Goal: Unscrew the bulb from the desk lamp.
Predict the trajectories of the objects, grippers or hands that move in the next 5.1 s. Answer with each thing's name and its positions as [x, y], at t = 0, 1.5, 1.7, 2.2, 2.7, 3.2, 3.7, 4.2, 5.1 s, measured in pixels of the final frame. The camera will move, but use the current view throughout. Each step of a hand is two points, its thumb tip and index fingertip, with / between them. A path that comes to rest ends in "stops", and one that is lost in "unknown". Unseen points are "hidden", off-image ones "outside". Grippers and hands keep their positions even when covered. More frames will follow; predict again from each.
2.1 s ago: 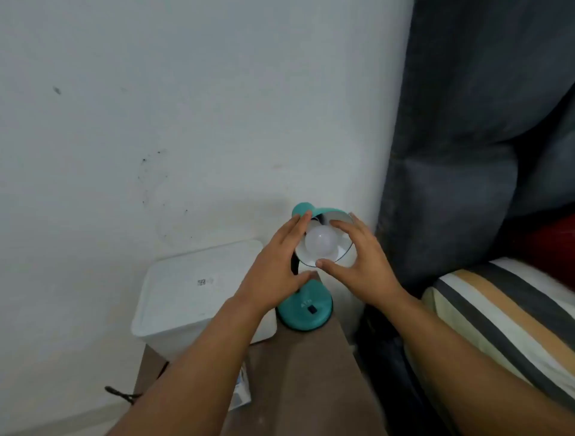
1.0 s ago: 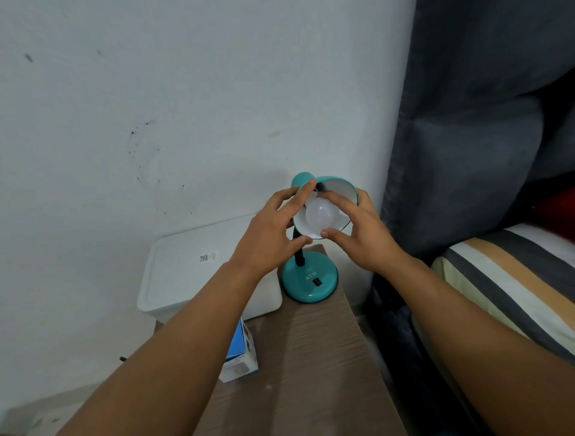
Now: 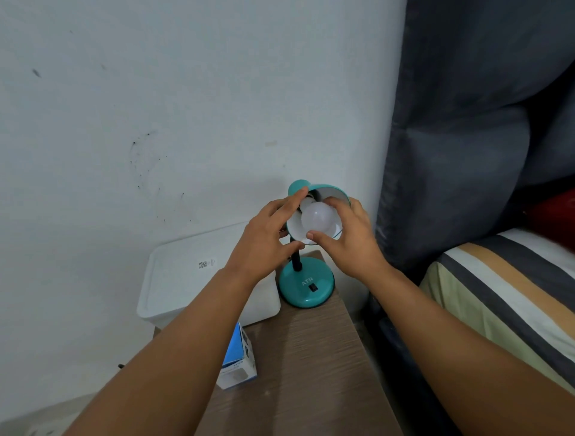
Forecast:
right hand: [308, 231]/[325, 199] [305, 229]/[336, 201] [304, 225]/[331, 206] [321, 234]/[327, 191] [312, 233]/[321, 198] [318, 235]/[326, 201] [316, 236]/[330, 200] [314, 237]/[333, 200] [310, 232]/[330, 202]

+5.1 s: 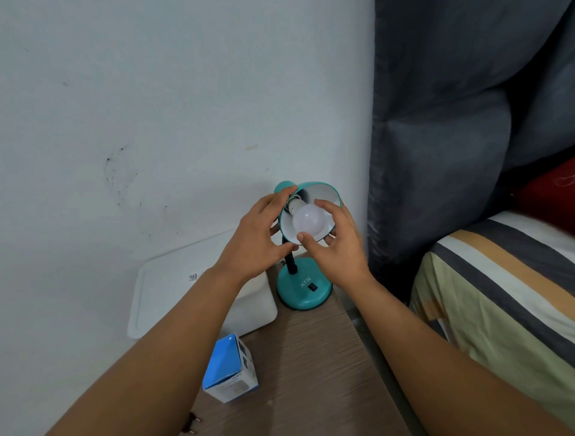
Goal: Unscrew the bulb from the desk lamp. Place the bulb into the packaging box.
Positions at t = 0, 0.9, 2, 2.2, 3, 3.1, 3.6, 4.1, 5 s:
white light bulb: [307, 218] [311, 217] [308, 218] [311, 219] [314, 218] [315, 218] [320, 219] [331, 225] [320, 362]
left hand: [298, 243]/[294, 185] [300, 242]/[293, 186] [300, 240]/[294, 184] [297, 241]/[292, 184] [299, 241]/[293, 184] [299, 241]/[293, 184] [300, 242]/[294, 185] [298, 244]/[288, 183] [300, 361]/[277, 322]
right hand: [298, 235]/[316, 202] [303, 237]/[317, 199] [298, 224]/[317, 207] [296, 230]/[314, 203] [298, 233]/[326, 191] [296, 228]/[324, 205] [313, 238]/[317, 200] [313, 241]/[335, 203] [322, 362]/[334, 328]

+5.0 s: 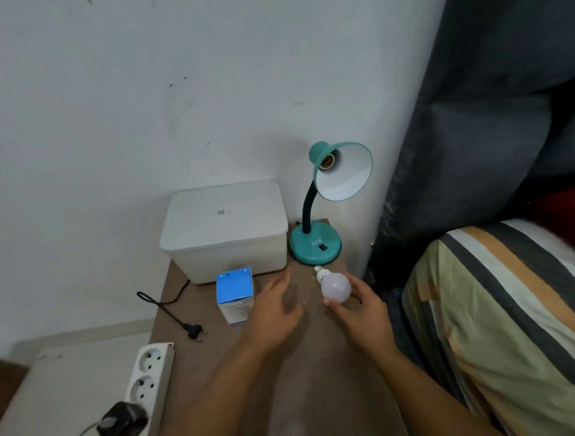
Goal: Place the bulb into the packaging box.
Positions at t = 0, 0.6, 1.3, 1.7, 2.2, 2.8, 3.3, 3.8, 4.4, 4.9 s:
white light bulb: [334, 285] [314, 284] [299, 293] stops
left hand: [305, 299]/[289, 265] [305, 309]/[288, 286] [288, 332]/[276, 303] [242, 327]/[217, 306] [241, 310]/[226, 288] [239, 309]/[226, 287] [238, 309]/[230, 293] [236, 309]/[234, 297] [234, 306]/[204, 273] [235, 304]/[208, 269]
right hand: [324, 304]/[340, 278] [310, 299]/[325, 275] [309, 309]/[331, 278] [274, 299]/[284, 273] [246, 296]/[248, 275] [243, 296]/[248, 278] [243, 295]/[250, 276] [242, 290]/[249, 273] [239, 266]/[244, 260] [238, 262]/[246, 251]

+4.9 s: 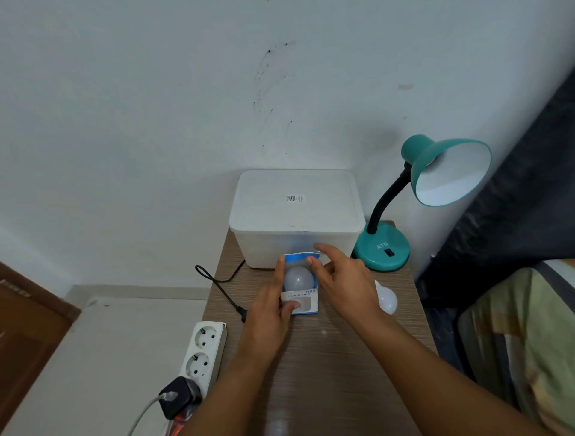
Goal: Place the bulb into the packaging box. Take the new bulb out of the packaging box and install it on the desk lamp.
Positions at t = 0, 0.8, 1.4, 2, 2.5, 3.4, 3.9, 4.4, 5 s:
white light bulb: [298, 280] [300, 279] [300, 275] [344, 251] [350, 255] [360, 270] [444, 286] [494, 228] [475, 193]
blue and white bulb packaging box: [300, 287] [300, 287] [301, 287] [301, 285] [301, 287] [301, 285] [307, 298] stops
left hand: [295, 298]/[278, 258] [301, 301]/[276, 234] [300, 301]/[277, 235] [299, 305]/[269, 237] [296, 305]/[287, 257] [295, 279]/[280, 253] [357, 265]/[340, 233] [428, 230]/[417, 152] [420, 206]/[443, 133]
right hand: [310, 256]/[316, 244] [290, 283]/[304, 263] [293, 274]/[307, 260] [357, 247]/[352, 245] [365, 248]/[362, 244] [375, 266]/[376, 250] [461, 287]/[460, 265] [500, 233]/[510, 211] [472, 207]/[481, 179]

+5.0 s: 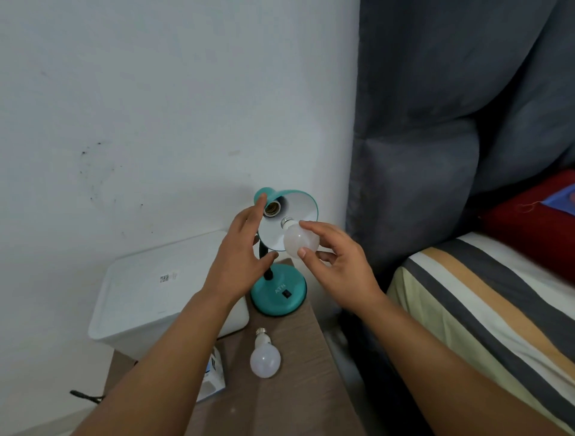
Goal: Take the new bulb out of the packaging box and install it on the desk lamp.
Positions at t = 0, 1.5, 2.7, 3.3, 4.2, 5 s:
white light bulb: [299, 237] [286, 221] stops
right hand: [302, 250]/[301, 223] [277, 236]/[293, 201] [278, 244]/[295, 209] [284, 224]/[302, 208] [276, 241]/[307, 205] [283, 233]/[301, 209]

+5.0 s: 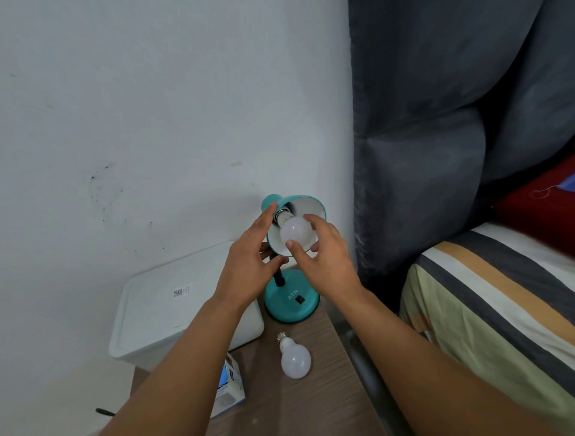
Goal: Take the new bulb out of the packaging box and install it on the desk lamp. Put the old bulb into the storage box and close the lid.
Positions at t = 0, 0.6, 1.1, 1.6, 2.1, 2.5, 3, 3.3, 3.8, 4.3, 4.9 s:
white storage box lid: [181, 296] [181, 296] [181, 296] [181, 296] [181, 296] [181, 296] [181, 296] [181, 296] [181, 296] [181, 295] [170, 289]
left hand: [288, 257]/[275, 203] [286, 255]/[273, 204] [287, 256]/[274, 204] [286, 255]/[275, 203] [285, 256]/[273, 204] [285, 257]/[272, 205] [272, 264]/[250, 210] [235, 286]/[211, 237] [146, 336]/[125, 304] [152, 334]/[113, 312] [136, 345]/[86, 308]
right hand: [290, 240]/[307, 215] [283, 245]/[311, 209] [288, 237]/[304, 219] [287, 233]/[309, 212] [283, 241]/[304, 217] [287, 230]/[302, 230] [293, 241]/[311, 215] [274, 274]/[286, 235] [201, 320]/[213, 273] [198, 320]/[232, 261] [199, 329]/[228, 255]

